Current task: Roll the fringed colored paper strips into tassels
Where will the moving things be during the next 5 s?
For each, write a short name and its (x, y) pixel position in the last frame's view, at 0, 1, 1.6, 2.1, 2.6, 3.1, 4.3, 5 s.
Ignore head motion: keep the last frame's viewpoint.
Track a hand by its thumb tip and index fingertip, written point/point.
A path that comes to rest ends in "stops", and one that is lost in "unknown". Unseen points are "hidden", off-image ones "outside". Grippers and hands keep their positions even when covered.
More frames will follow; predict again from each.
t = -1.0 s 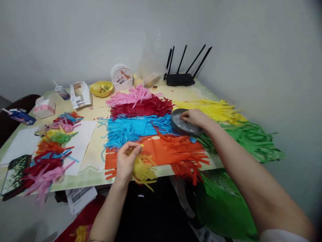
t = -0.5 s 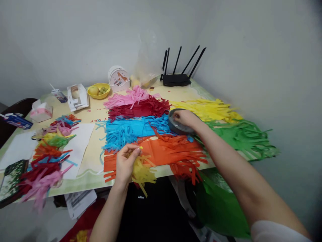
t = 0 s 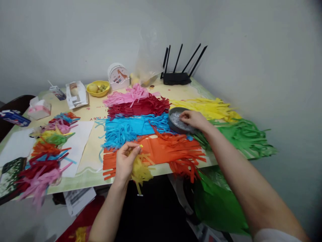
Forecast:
yellow fringed paper tassel: (140, 168) (139, 169) (137, 172) (134, 175) (132, 169) (131, 170) (130, 172) (127, 171)
left hand: (140, 147)/(139, 147) (139, 147)/(138, 148) (139, 155)/(137, 156) (135, 157)/(135, 158) (136, 159)/(138, 160) (133, 159)/(134, 160) (132, 157)/(133, 158) (130, 156)/(128, 156)
right hand: (182, 119)/(179, 119) (178, 117)/(174, 116) (144, 156)/(144, 155) (141, 154)/(143, 156) (139, 157)/(142, 158) (135, 160)/(135, 157) (135, 157)/(134, 155) (133, 152)/(132, 154)

